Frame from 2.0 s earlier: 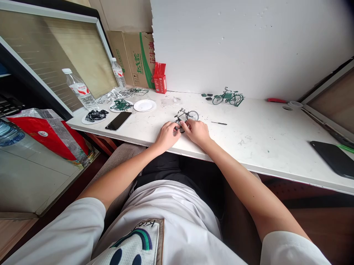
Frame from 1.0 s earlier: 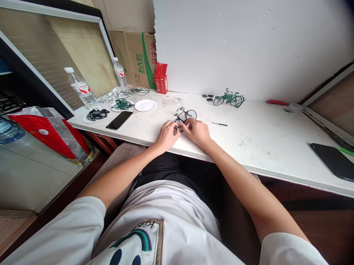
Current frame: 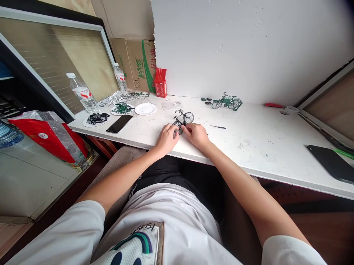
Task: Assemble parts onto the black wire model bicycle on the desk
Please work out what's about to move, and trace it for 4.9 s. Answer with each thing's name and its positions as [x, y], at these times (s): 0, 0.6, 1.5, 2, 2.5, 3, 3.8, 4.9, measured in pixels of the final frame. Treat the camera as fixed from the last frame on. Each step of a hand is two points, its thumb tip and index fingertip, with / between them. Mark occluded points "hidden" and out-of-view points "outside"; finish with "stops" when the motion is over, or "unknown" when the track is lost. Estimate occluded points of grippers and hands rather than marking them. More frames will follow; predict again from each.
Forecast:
right hand: [182, 126]/[186, 134] [183, 125]/[187, 134] [181, 132]/[182, 132] [183, 132]/[184, 135] [183, 131]/[184, 135] [183, 127]/[186, 135] [181, 128]/[182, 133] [182, 128]/[179, 129]

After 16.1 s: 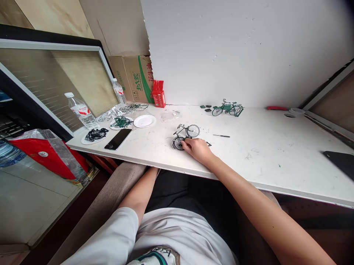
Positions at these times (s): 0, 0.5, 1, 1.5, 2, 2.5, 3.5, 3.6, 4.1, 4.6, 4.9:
black wire model bicycle: [185, 136] [183, 137] [181, 132] [177, 134] [176, 136] stops
right hand: [182, 142]/[187, 150] [184, 139]/[187, 146] [188, 132]/[188, 143] [185, 135]/[186, 144] [183, 137]/[185, 147] [182, 140]/[185, 145] [182, 140]/[186, 146] [182, 139]/[188, 148] [182, 140]/[186, 147] [180, 143]/[183, 145] [182, 138]/[185, 148]

